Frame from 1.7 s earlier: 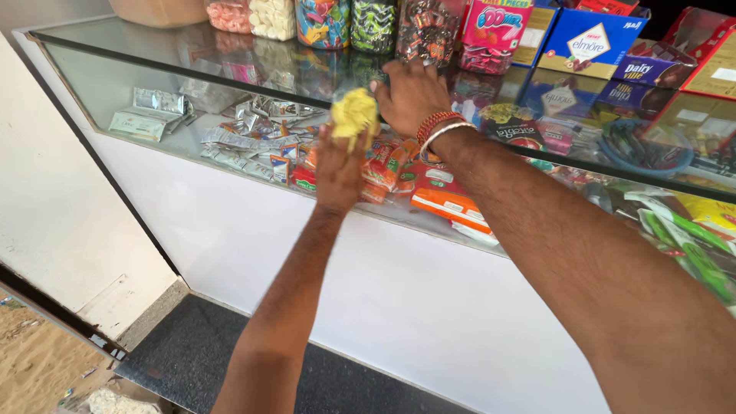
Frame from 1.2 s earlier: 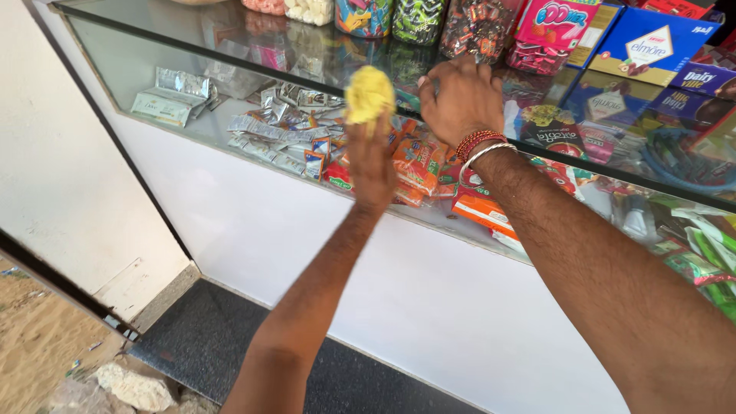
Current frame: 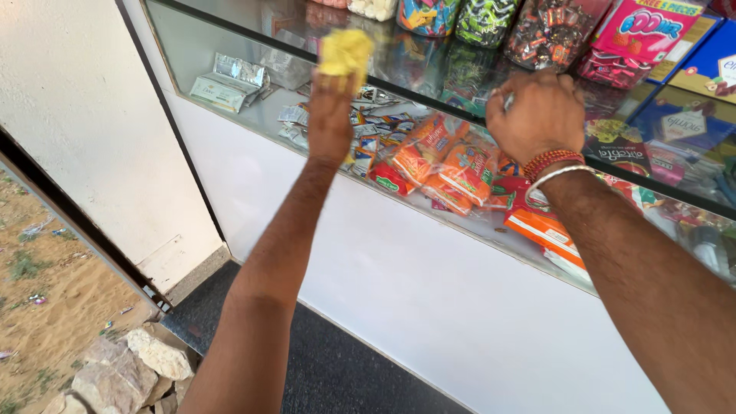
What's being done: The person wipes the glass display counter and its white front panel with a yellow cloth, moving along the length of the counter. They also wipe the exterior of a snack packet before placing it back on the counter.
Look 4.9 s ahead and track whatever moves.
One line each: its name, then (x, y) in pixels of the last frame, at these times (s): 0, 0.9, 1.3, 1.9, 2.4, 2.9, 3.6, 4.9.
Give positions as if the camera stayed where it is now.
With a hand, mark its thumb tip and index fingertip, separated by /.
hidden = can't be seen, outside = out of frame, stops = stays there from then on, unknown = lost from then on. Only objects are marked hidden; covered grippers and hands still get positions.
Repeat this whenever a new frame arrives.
yellow cloth: (345, 55) (414, 172) (222, 58) (305, 27) (238, 32) (194, 4) (226, 14) (374, 191)
left hand: (342, 111)/(353, 72) (390, 193)/(402, 186) (258, 93)/(233, 61) (296, 63)/(302, 38) (262, 72)/(244, 32) (216, 45)/(198, 4) (256, 73)/(240, 32) (353, 203)/(365, 184)
right hand: (500, 97)/(511, 93) (364, 53)/(393, 27) (359, 53)/(388, 35) (357, 56)/(387, 36) (352, 56)/(380, 43) (353, 62)/(381, 49) (351, 55)/(379, 46) unknown

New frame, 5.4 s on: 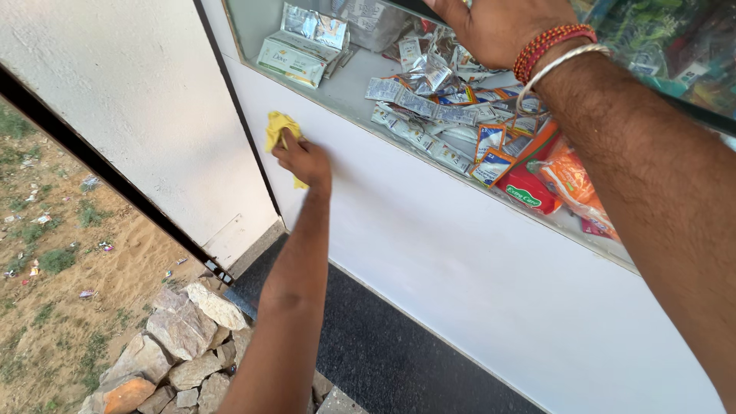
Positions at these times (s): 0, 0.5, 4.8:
yellow cloth: (282, 132) (392, 200) (669, 350)
left hand: (304, 141)/(286, 125) (385, 200)/(381, 188) (625, 317)/(655, 341)

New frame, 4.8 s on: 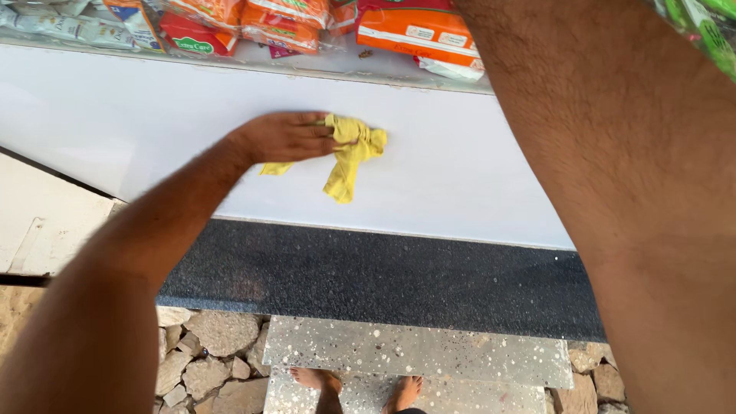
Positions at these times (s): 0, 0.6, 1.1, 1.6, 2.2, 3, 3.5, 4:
yellow cloth: (351, 145) (453, 175) (450, 166) (537, 164) (613, 140) (687, 170) (640, 213) outside
left hand: (315, 144)/(336, 145) (412, 178)/(445, 171) (445, 153)/(481, 137) (472, 146)/(520, 122) (485, 132)/(532, 117) (479, 143)/(524, 125) (499, 152)/(546, 137) (485, 165)/(534, 152)

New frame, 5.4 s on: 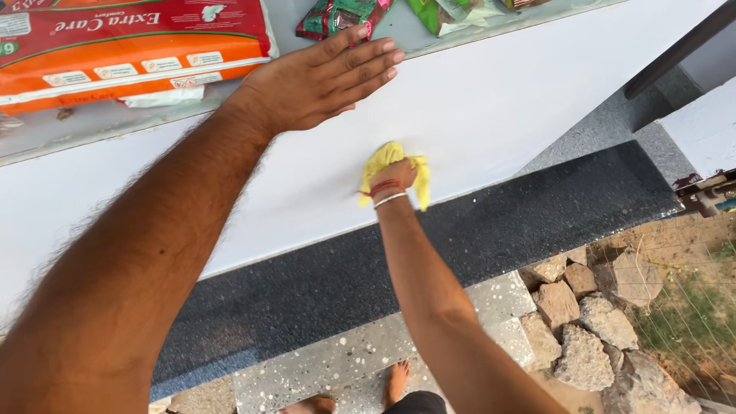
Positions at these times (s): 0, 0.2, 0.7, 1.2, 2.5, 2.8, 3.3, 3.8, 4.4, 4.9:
yellow cloth: (392, 164) (380, 136) (428, 139) (352, 129) (391, 116) (264, 91) (189, 87) (176, 116) (185, 183) (183, 74)
left hand: (352, 102)/(394, 66) (351, 101)/(393, 64) (370, 95)/(414, 52) (370, 74)/(426, 41) (332, 28)/outside (231, 66)/(204, 35) (179, 97)/(169, 100) (191, 84)/(163, 102) (159, 145)/(160, 146) (219, 53)/(163, 43)
right hand: (395, 149)/(392, 147) (401, 128)/(401, 122) (416, 134)/(430, 135) (368, 93)/(390, 89) (368, 105)/(384, 88) (257, 87)/(256, 61) (117, 63)/(71, 55) (138, 83)/(22, 66) (183, 56)/(87, 39) (173, 51)/(93, 50)

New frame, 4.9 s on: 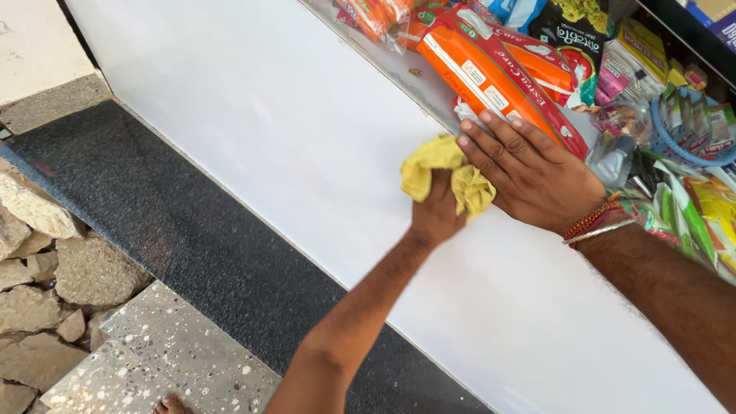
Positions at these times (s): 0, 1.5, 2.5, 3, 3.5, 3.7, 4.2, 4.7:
yellow cloth: (446, 173) (280, 167) (169, 104) outside (80, 77) (182, 98) outside outside
left hand: (477, 189)/(467, 155) (267, 162)/(269, 154) (173, 94)/(158, 88) outside (97, 74)/(83, 54) (203, 104)/(158, 83) outside outside
right hand: (494, 176)/(468, 132) (308, 46)/outside (326, 89)/(291, 27) (322, 83)/(286, 20) (286, 67)/outside (275, 41)/outside (261, 53)/outside outside

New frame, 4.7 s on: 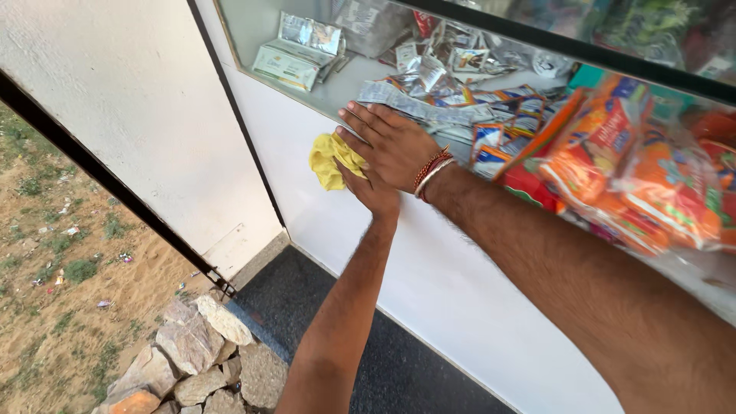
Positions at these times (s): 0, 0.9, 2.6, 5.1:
yellow cloth: (335, 159) (325, 128) (424, 285) (723, 340)
left hand: (364, 162)/(336, 151) (329, 128)/(326, 120) (474, 249)/(458, 226) (698, 296)/outside
right hand: (358, 159)/(334, 124) (410, 148)/(394, 97) unknown

